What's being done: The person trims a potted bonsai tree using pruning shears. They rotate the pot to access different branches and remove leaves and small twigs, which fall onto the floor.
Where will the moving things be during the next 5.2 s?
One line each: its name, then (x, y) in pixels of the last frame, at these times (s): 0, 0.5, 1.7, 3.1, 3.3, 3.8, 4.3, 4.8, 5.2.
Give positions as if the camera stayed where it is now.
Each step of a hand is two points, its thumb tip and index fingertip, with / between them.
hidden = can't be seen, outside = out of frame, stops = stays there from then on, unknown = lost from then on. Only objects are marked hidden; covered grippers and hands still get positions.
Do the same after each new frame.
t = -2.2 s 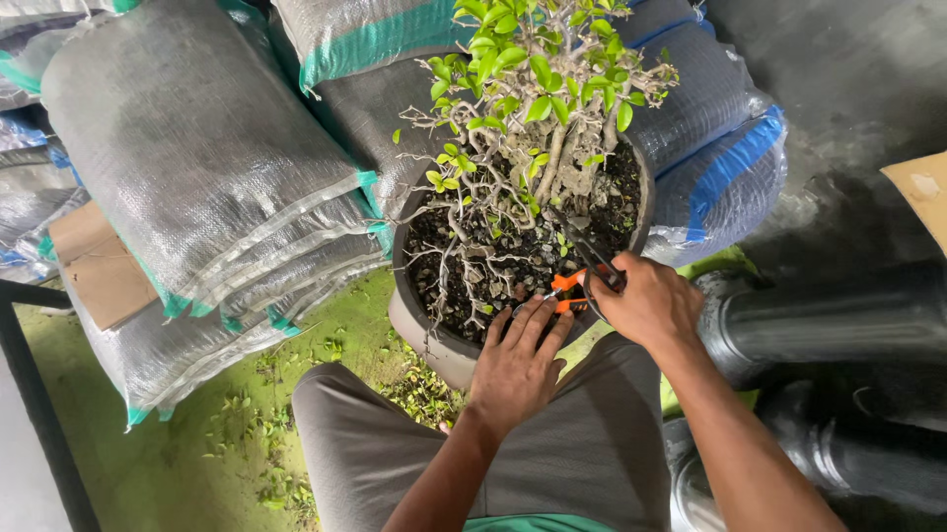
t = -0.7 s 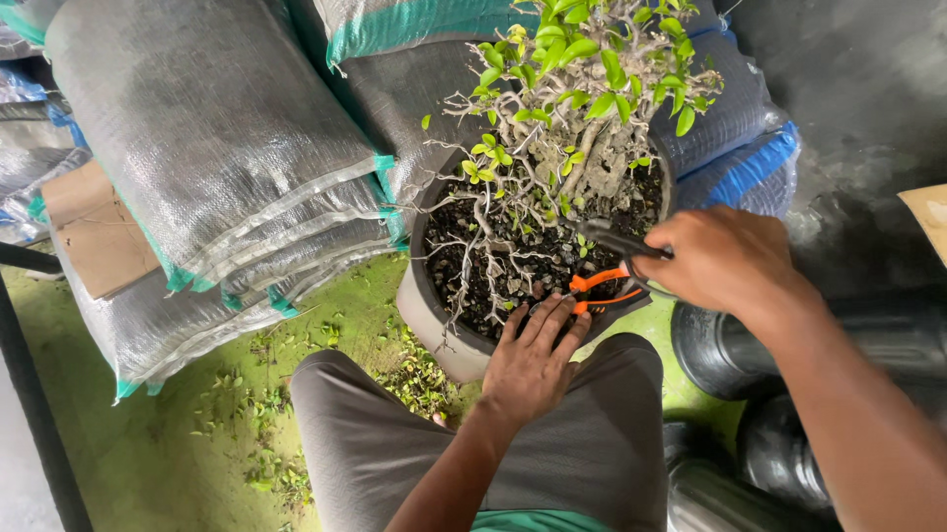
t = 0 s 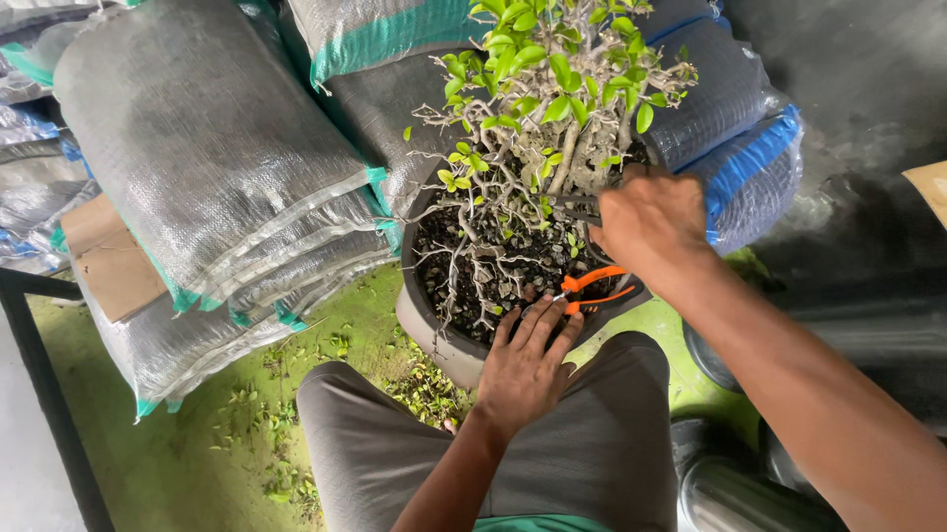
black metal pruning shears: (586, 211) (602, 226) (591, 208) (634, 260) (600, 211) (572, 197) (635, 268) (638, 270) (646, 318)
right hand: (587, 227)/(621, 218) (622, 243)/(642, 257) (603, 229)/(613, 221) (644, 272)/(665, 255) (608, 227)/(628, 211) (605, 202)/(609, 216) (661, 287)/(670, 268) (649, 296)/(668, 269) (667, 333)/(669, 317)

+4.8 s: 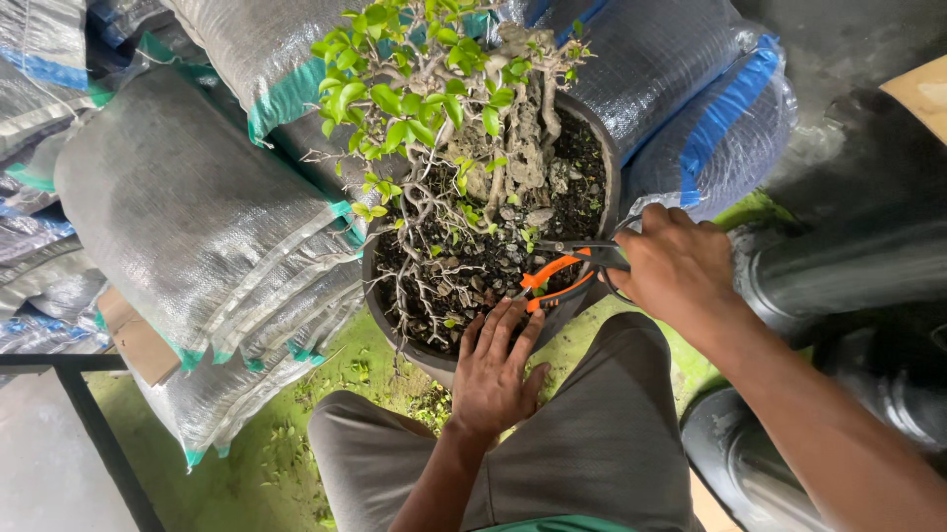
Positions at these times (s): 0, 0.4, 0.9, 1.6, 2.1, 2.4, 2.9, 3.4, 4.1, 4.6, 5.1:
black metal pruning shears: (595, 253) (604, 301) (602, 357) (515, 382) (556, 340) (540, 348) (576, 336) (582, 328) (496, 197) (496, 209) (515, 230)
left hand: (550, 364)/(541, 312) (548, 365)/(540, 313) (537, 352)/(502, 336) (425, 347)/(480, 307) (460, 375)/(461, 310) (516, 434)/(495, 374) (470, 366)/(459, 369) (454, 362)/(447, 365) (457, 361)/(446, 358) (455, 362)/(445, 366) (464, 367)/(457, 369)
right hand: (610, 277)/(626, 245) (625, 314)/(630, 296) (617, 394)/(629, 361) (500, 412)/(509, 409) (517, 377)/(502, 345) (512, 384)/(521, 372) (547, 364)/(552, 364) (568, 349)/(559, 350) (480, 174)/(493, 204) (484, 192)/(481, 220) (516, 233)/(507, 266)

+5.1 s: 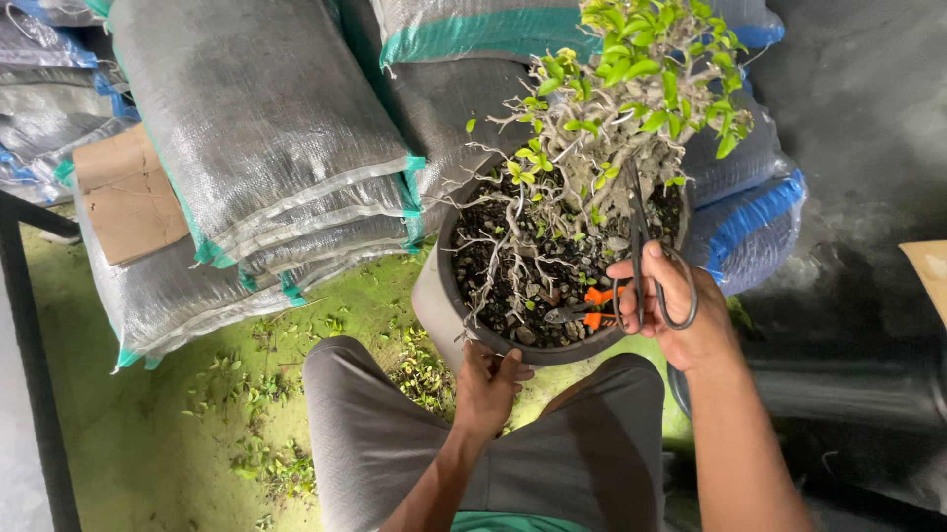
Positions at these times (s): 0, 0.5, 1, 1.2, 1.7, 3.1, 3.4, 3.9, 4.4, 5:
black metal pruning shears: (642, 244) (627, 220) (622, 218) (623, 216) (630, 216) (640, 205) (632, 202) (642, 190) (650, 188) (690, 161)
right hand: (650, 246)/(611, 273) (627, 224)/(593, 248) (620, 221)/(588, 250) (619, 224)/(588, 249) (622, 225)/(584, 247) (639, 197)/(603, 228) (622, 190)/(598, 226) (620, 207)/(682, 266) (634, 216)/(679, 265) (657, 193)/(714, 217)

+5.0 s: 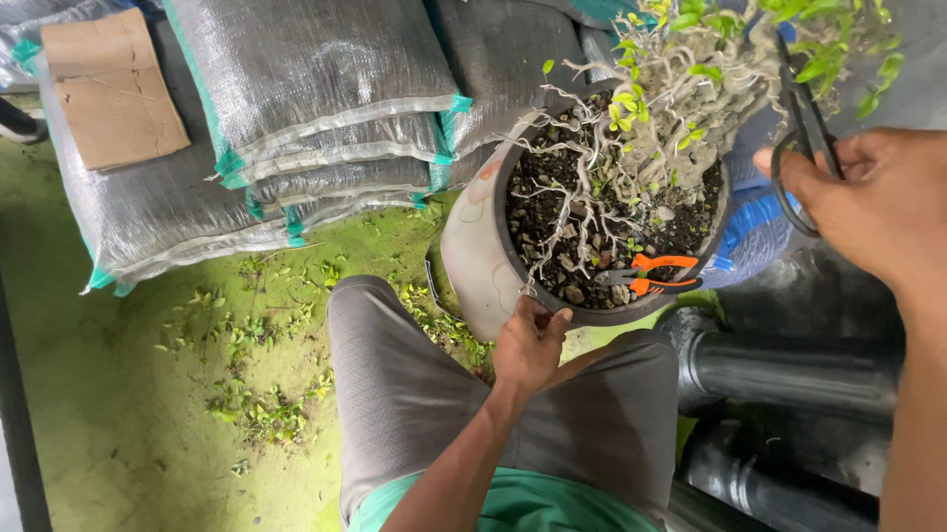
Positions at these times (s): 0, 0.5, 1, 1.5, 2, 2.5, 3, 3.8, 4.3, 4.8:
black metal pruning shears: (805, 126) (836, 146) (824, 156) (828, 109) (834, 91) (827, 95) (703, 269) (694, 375) (688, 390) (754, 349)
left hand: (567, 310)/(543, 319) (569, 308)/(543, 320) (567, 310)/(542, 321) (571, 316)/(542, 324) (567, 314)/(541, 325) (567, 316)/(542, 324) (570, 314)/(542, 324) (560, 307)/(547, 311) (523, 273)/(513, 277) (494, 205)/(488, 212)
right hand: (763, 155)/(813, 186) (801, 179)/(849, 202) (796, 191)/(828, 221) (794, 146)/(823, 181) (801, 131)/(839, 154) (800, 132)/(807, 141) (711, 296)/(700, 285) (699, 405)/(712, 425) (688, 418)/(722, 441) (764, 386)/(746, 381)

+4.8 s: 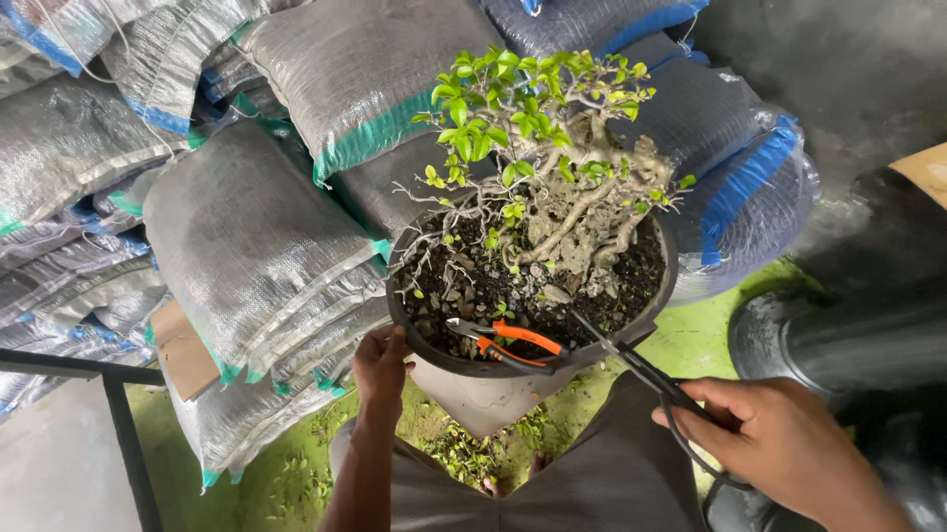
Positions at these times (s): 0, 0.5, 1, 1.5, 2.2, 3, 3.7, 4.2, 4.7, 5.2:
black metal pruning shears: (654, 381) (661, 231) (621, 207) (627, 209) (643, 203) (631, 209) (643, 179) (619, 167) (599, 160) (603, 144)
left hand: (400, 330)/(402, 336) (432, 359)/(431, 360) stops
right hand: (672, 421)/(663, 418) (667, 272)/(712, 279) (617, 247)/(657, 226) (622, 253)/(666, 211) (646, 239)/(692, 215) (625, 249)/(667, 218) (648, 217)/(680, 188) (627, 206)/(661, 159) (609, 201)/(651, 169) (617, 187)/(658, 175)

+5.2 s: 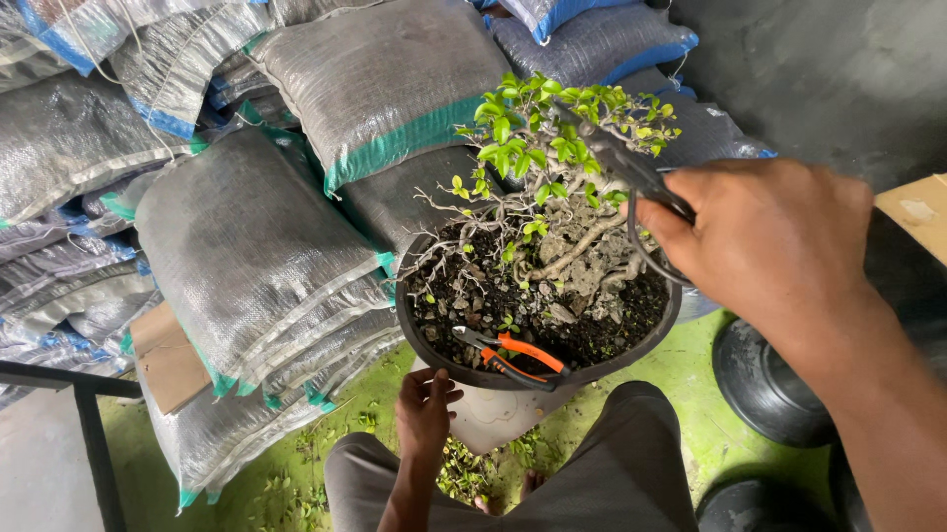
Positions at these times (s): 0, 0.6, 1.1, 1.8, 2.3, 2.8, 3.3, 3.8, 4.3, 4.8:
black metal pruning shears: (629, 171) (717, 185) (721, 188) (735, 185) (741, 194) (726, 188) (745, 177) (749, 170) (744, 162) (750, 191)
left hand: (442, 371)/(441, 376) (436, 367)/(434, 370) (419, 343)/(423, 344) stops
right hand: (643, 213)/(679, 202) (713, 218)/(754, 207) (717, 219)/(756, 194) (729, 216)/(762, 207) (725, 216)/(789, 259) (723, 208)/(791, 250) (735, 202)/(786, 229) (730, 197)/(794, 205) (742, 185)/(791, 167) (728, 217)/(778, 242)

